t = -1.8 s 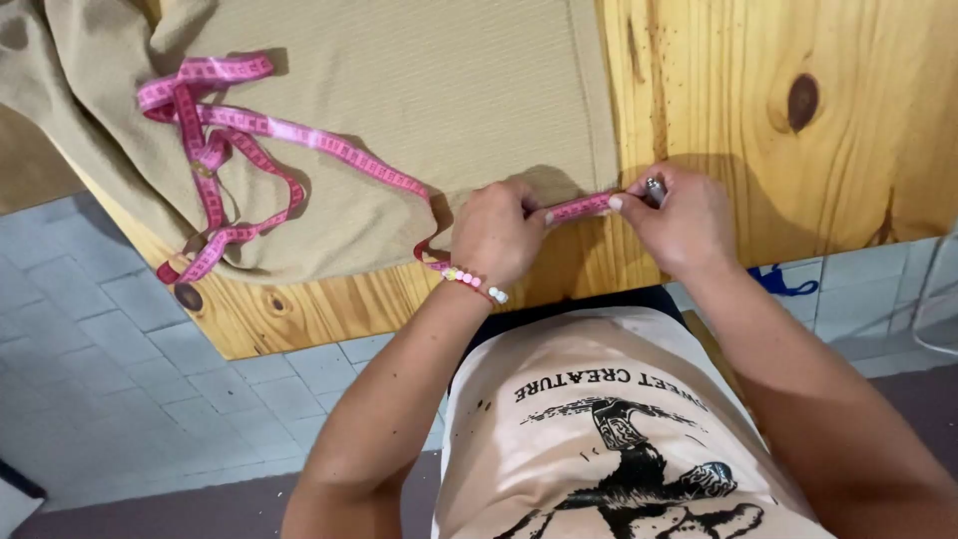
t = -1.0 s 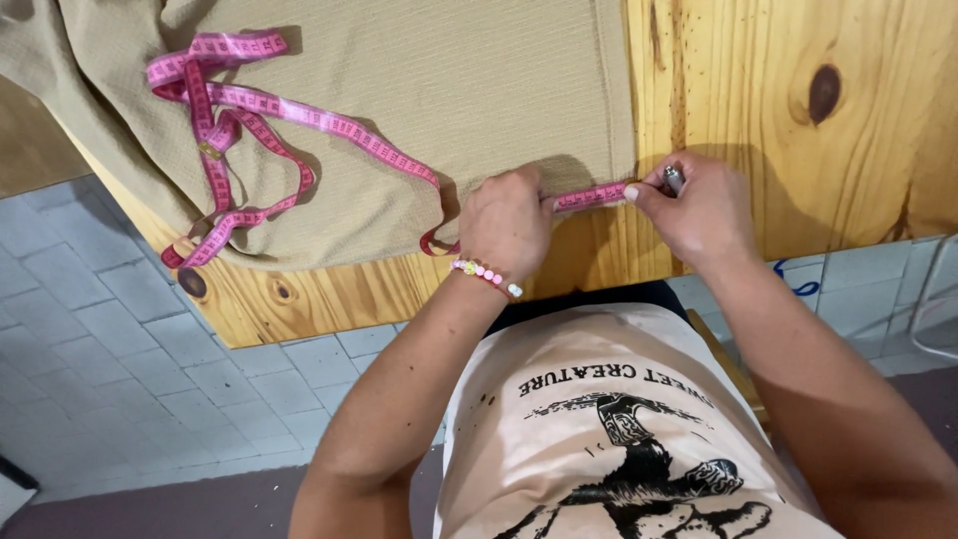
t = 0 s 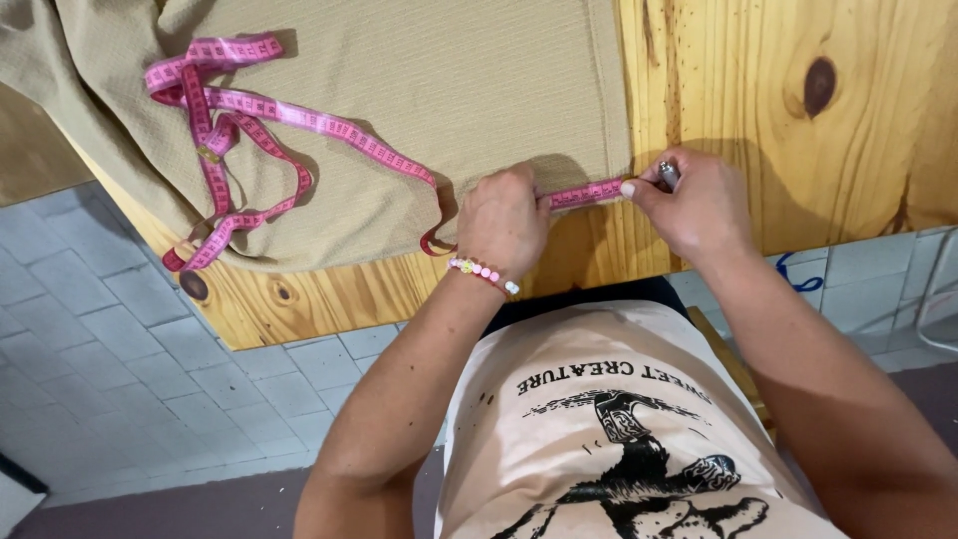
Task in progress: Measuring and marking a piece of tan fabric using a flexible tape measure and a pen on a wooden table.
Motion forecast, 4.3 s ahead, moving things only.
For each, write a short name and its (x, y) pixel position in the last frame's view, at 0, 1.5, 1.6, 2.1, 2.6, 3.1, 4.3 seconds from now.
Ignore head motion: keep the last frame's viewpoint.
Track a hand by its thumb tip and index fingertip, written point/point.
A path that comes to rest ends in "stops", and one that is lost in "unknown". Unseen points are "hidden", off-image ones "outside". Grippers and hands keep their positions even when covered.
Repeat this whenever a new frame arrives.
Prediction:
blue and silver pen: (668, 174) (824, 155) (871, 148) (692, 147) (686, 155) (611, 161) (607, 163)
left hand: (546, 206)/(536, 210) (508, 204)/(527, 200) (509, 204)/(528, 203) (523, 201)/(539, 200) (517, 206)/(536, 206) (515, 199)/(534, 200) (516, 199)/(533, 197)
right hand: (630, 197)/(636, 194) (826, 97)/(768, 124) (880, 79)/(836, 137) (664, 151)/(640, 138) (649, 158)/(620, 149) (563, 184)/(558, 174) (557, 182)/(556, 176)

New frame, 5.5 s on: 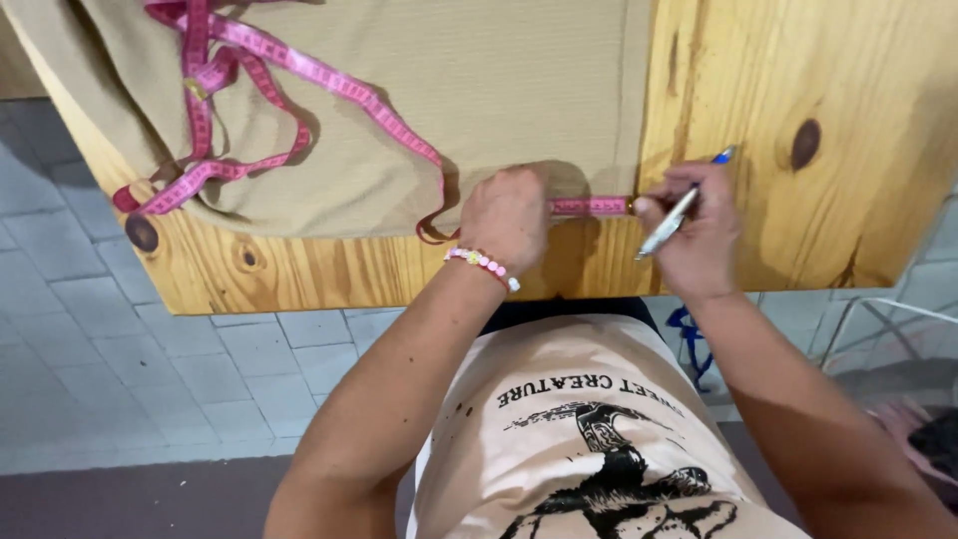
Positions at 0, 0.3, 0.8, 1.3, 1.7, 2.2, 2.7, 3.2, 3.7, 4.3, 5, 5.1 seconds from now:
blue and silver pen: (683, 207) (670, 210) (672, 211) (679, 175) (673, 171) (669, 160) stops
left hand: (536, 211)/(535, 211) (544, 210)/(535, 209) (551, 211)/(536, 213) (553, 168)/(545, 168) (545, 156)/(538, 157) stops
right hand: (638, 199)/(671, 171) (617, 210)/(658, 184) (621, 206)/(657, 190) (645, 154)/(685, 141) (638, 154)/(688, 132) (636, 153)/(686, 125) (636, 155)/(681, 124) stops

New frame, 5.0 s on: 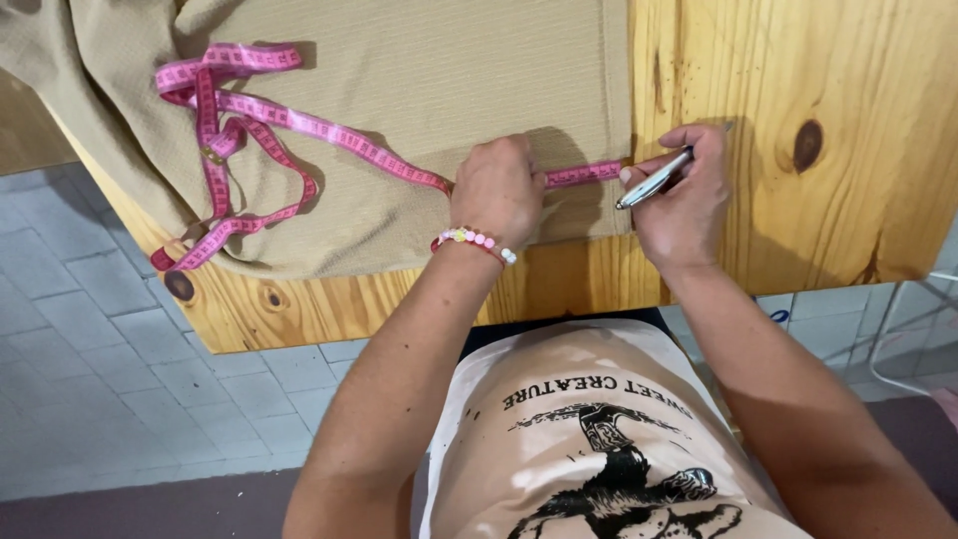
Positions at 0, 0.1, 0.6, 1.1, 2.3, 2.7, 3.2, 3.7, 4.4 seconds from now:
blue and silver pen: (657, 178) (657, 178) (659, 176) (612, 173) (603, 147) (605, 147) (611, 145) (671, 178) (669, 163)
left hand: (544, 182)/(534, 186) (543, 184)/(533, 184) (540, 185)/(533, 186) (522, 178)/(528, 176) (511, 177)/(531, 180) (512, 178)/(531, 179) (511, 178)/(529, 179) (535, 183)/(530, 184) (541, 169)/(531, 170)
right hand: (628, 175)/(665, 142) (628, 177)/(665, 143) (625, 169)/(669, 140) (548, 168)/(542, 133) (553, 168)/(552, 157) (553, 168)/(552, 159) (558, 165)/(554, 157) (618, 175)/(655, 132) (632, 152)/(670, 113)

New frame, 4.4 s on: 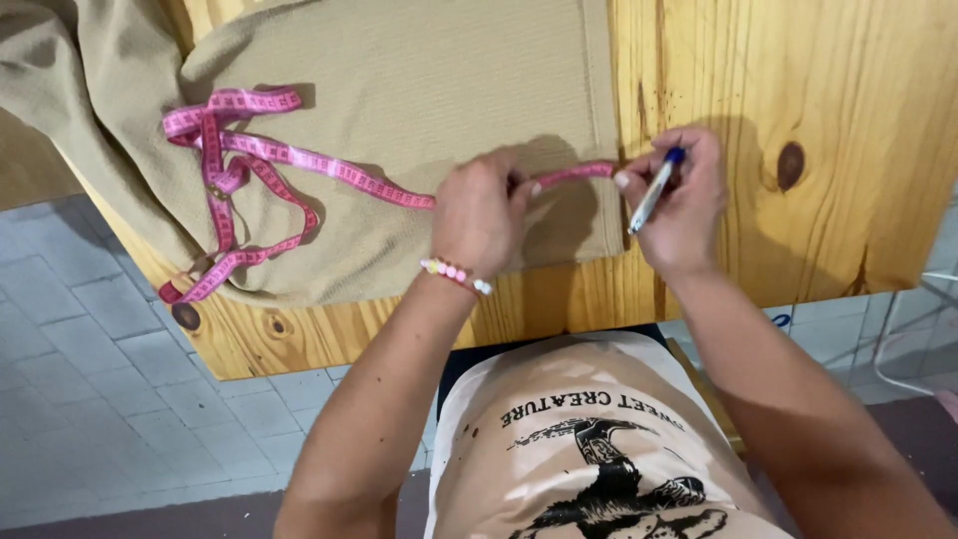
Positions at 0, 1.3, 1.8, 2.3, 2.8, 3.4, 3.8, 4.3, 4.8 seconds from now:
blue and silver pen: (657, 187) (638, 130) (647, 134) (645, 127) (644, 122) (704, 116) (605, 96) (594, 98) (594, 100)
left hand: (534, 196)/(525, 196) (521, 149)/(515, 151) (522, 149)/(515, 154) (521, 145)/(519, 151) (495, 134)/(512, 150) (495, 140)/(514, 148) (491, 133)/(507, 131) stops
right hand: (621, 177)/(656, 140) (605, 125)/(663, 88) (607, 122)/(673, 85) (605, 128)/(668, 84) (612, 121)/(672, 86) (731, 62)/(734, 62) (551, 128)/(544, 120) (550, 125)/(539, 114) (547, 125)/(539, 110)

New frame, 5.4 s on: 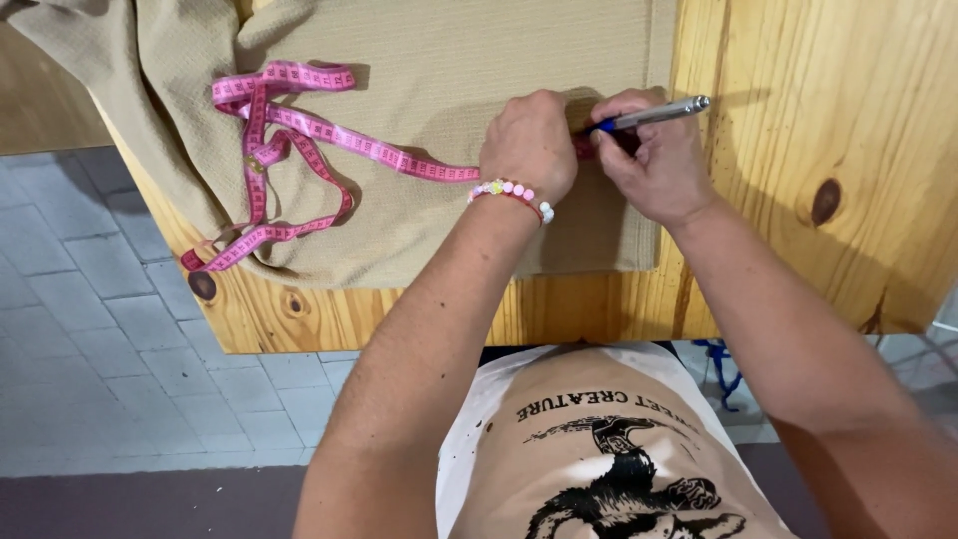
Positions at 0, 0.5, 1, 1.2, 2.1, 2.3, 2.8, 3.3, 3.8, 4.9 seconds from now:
pink tape measure: (379, 150) (383, 151) (373, 144) (372, 136) (374, 129) (373, 134) (373, 136) stops
blue and silver pen: (648, 115) (709, 169) (707, 160) (721, 128) (692, 85) (692, 85) (690, 84) (690, 84) (826, 52) (650, 45)
left hand: (543, 136)/(558, 140) (566, 151)/(562, 146) (575, 155)/(558, 162) (581, 128)/(571, 133) (565, 94)/(557, 99) (567, 94)/(556, 101) (559, 80)/(557, 95) (552, 79)/(554, 97) (531, 76)/(553, 84) (528, 84)/(551, 82)
right hand: (597, 135)/(591, 119) (656, 156)/(701, 116) (657, 139)/(709, 103) (668, 114)/(723, 75) (669, 79)/(728, 46) (666, 80)/(726, 42) (662, 74)/(717, 38) (658, 81)/(715, 38) outside (593, 65)/(593, 47)

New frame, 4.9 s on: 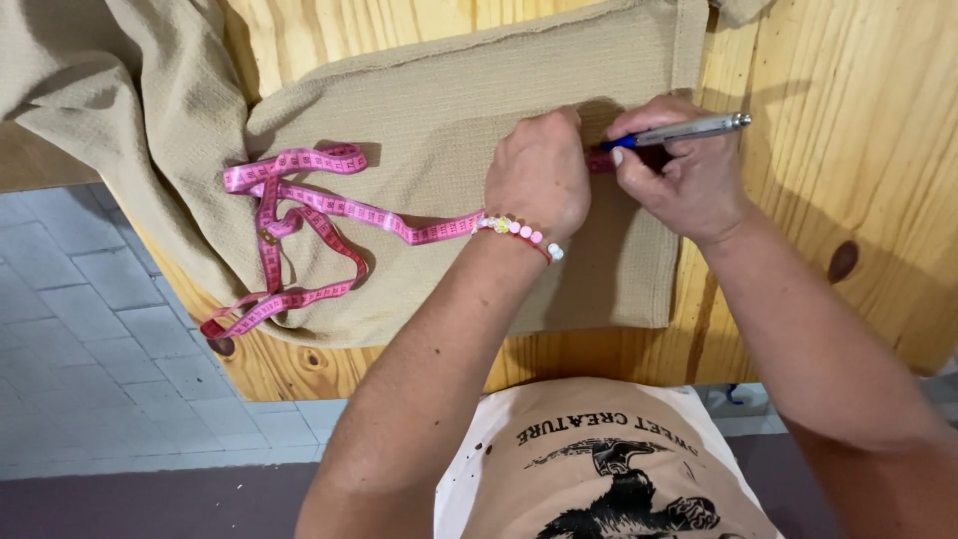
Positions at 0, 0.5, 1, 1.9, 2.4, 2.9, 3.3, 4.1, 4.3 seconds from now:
pink tape measure: (386, 220) (385, 220) (389, 219) (394, 217) (387, 210) (378, 207) stops
blue and silver pen: (674, 132) (671, 133) (744, 182) (712, 172) (740, 81) (715, 148) (688, 140) stops
left hand: (546, 161)/(569, 155) (546, 156)/(567, 154) (581, 167)/(574, 167) (589, 170)/(580, 171) (590, 91)/(587, 101) (584, 92)/(577, 92) (589, 94)/(579, 94) (584, 90)/(571, 93) (580, 91)/(568, 94)
right hand: (614, 146)/(614, 131) (612, 153)/(608, 136) (679, 170)/(738, 136) (677, 167)/(740, 122) (711, 80)/(779, 35) (677, 116)/(710, 125) (668, 127)/(694, 125) (664, 127)/(687, 124) (667, 128)/(685, 127)

